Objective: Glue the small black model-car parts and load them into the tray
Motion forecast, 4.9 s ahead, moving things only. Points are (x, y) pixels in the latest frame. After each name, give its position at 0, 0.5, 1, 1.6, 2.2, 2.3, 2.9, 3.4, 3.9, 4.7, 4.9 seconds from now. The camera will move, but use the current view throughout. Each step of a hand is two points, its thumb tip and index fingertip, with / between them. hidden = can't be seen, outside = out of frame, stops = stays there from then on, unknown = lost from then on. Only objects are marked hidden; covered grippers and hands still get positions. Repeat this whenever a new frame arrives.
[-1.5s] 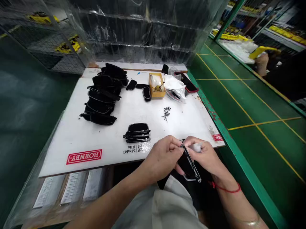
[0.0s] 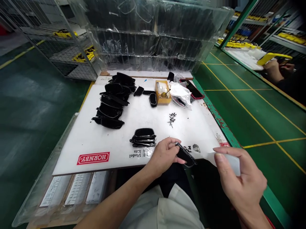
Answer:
white glue bottle with thin nozzle: (229, 163) (215, 159) (214, 159) (214, 159) (230, 158) (231, 160) (240, 174) (222, 138) (175, 89) (211, 141) (216, 138)
black model-car window part: (185, 155) (185, 154) (185, 154) (185, 154) (185, 154) (185, 154) (184, 153) (184, 153) (183, 149) stops
thin dark applicator stick: (167, 92) (167, 92) (167, 92) (167, 92) (167, 92) (167, 92) (167, 92) (167, 92) (167, 92) (185, 137) (187, 135)
left hand: (179, 147)/(182, 143) (178, 147)/(182, 144) (178, 147)/(182, 145) (178, 147)/(182, 145) (178, 146)/(181, 145) (178, 146)/(181, 145) (177, 145)/(180, 143) (179, 147)/(179, 143) (176, 142)/(176, 139) stops
right hand: (218, 154)/(216, 152) (205, 152)/(205, 150) (203, 152)/(203, 149) (203, 152)/(204, 150) (220, 149)/(219, 148) (221, 151)/(220, 150) (228, 165)/(229, 163) (218, 137)/(218, 135) (169, 91)/(169, 89) (195, 135)/(195, 132) (199, 133)/(199, 129)

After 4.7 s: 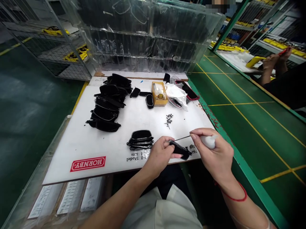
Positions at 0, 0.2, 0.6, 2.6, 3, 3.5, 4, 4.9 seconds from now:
white glue bottle with thin nozzle: (208, 141) (212, 139) (193, 87) (180, 123) (193, 138) (200, 142) (198, 146) (203, 162)
black model-car window part: (180, 150) (180, 149) (182, 159) (174, 157) (180, 158) (181, 163) (182, 167) (180, 155)
thin dark applicator stick: (182, 138) (184, 136) (174, 89) (164, 92) stops
left hand: (174, 145)/(175, 141) (175, 145)/(175, 141) (178, 154)/(178, 149) (176, 141)/(175, 145) (180, 143)/(182, 149) (182, 145)/(185, 153) (183, 149)/(187, 157) (177, 145)/(179, 147)
right hand: (193, 136)/(192, 133) (196, 134)/(196, 130) (183, 85)/(182, 82) (172, 128)/(172, 129) (180, 139)/(181, 143) (185, 143)/(183, 142) (185, 148)/(184, 148) (197, 159)/(194, 158)

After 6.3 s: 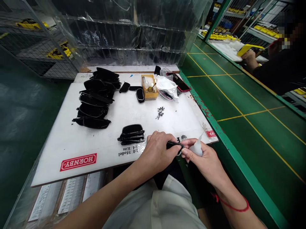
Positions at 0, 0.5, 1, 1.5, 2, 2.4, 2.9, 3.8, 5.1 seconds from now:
white glue bottle with thin nozzle: (197, 148) (206, 147) (226, 155) (218, 154) (215, 152) (215, 154) (215, 153) (165, 84) (226, 136)
black model-car window part: (174, 147) (172, 141) (173, 143) (173, 143) (173, 143) (173, 143) (173, 143) (166, 139) (168, 138)
thin dark applicator stick: (154, 85) (154, 85) (154, 85) (154, 85) (154, 85) (154, 85) (154, 85) (154, 85) (188, 129)
left hand: (179, 146)/(179, 147) (178, 142)/(177, 144) (174, 141)/(176, 143) (174, 140)/(176, 143) (173, 141)/(176, 143) (173, 141)/(176, 143) (173, 141)/(176, 143) (166, 136)/(168, 137) (168, 135)/(169, 138)
right hand: (182, 149)/(181, 144) (206, 147)/(200, 141) (214, 147)/(218, 145) (207, 147)/(207, 146) (205, 146)/(206, 145) (204, 146)/(204, 146) (205, 147)/(206, 147) (156, 85)/(157, 83) (201, 127)/(204, 124)

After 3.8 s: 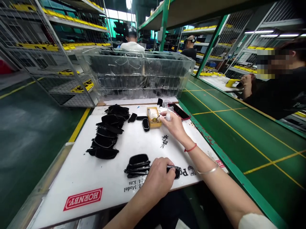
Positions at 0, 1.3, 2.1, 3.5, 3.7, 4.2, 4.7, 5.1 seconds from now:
white glue bottle with thin nozzle: (168, 116) (230, 170) (178, 116) (166, 144) (171, 155) (182, 166) (182, 167) (183, 170)
black model-car window part: (173, 171) (174, 170) (138, 159) (101, 162) stops
black model-car window part: (139, 159) (139, 159) hidden (149, 158) (150, 161) (160, 166) (164, 167) (165, 167)
thin dark applicator stick: (158, 116) (193, 160) (164, 114) (157, 117) stops
left hand: (173, 167)/(175, 168) (174, 167)/(175, 170) (138, 153)/(140, 153) (143, 162)/(144, 160) (150, 166)/(149, 160) (163, 170)/(160, 169) (167, 172)/(163, 170) (169, 171)/(164, 169)
right hand: (160, 117)/(161, 116) (205, 159)/(206, 155) (171, 112)/(170, 110) (154, 148)/(154, 146) (159, 158)/(159, 156) (168, 170)/(167, 167) (171, 171)/(168, 164) (172, 170)/(167, 161)

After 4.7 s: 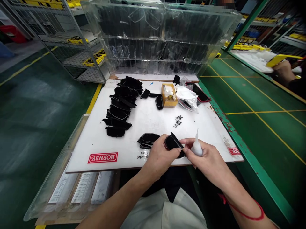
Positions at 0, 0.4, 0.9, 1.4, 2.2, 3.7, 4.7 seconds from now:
white glue bottle with thin nozzle: (197, 148) (198, 150) (194, 153) (194, 152) (199, 148) (213, 144) (231, 168)
black model-car window part: (175, 144) (176, 145) (176, 144) (176, 142) (178, 145) (182, 142) (184, 143)
left hand: (180, 149)/(176, 146) (182, 149)/(177, 147) (180, 149)/(177, 147) (181, 147)/(177, 145) (184, 148)/(180, 145) (190, 143)/(186, 138) (191, 145)/(186, 141)
right hand: (184, 148)/(181, 142) (186, 148)/(180, 140) (188, 151)/(179, 139) (189, 150)/(180, 139) (188, 148)/(182, 143) (200, 144)/(196, 135) (218, 161)/(219, 157)

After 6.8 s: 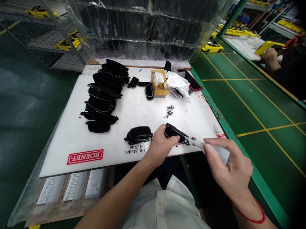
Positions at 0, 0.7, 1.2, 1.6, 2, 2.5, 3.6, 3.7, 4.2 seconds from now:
white glue bottle with thin nozzle: (218, 152) (218, 152) (220, 152) (228, 154) (215, 147) (210, 145) (224, 153) (222, 152) (229, 154)
right hand: (206, 147)/(206, 142) (206, 147)/(208, 142) (207, 147)/(208, 142) (212, 146)/(214, 142) (203, 142)/(203, 138) (198, 140)/(199, 135) (211, 147)/(212, 143) (210, 147)/(210, 142) (214, 147)/(215, 143)

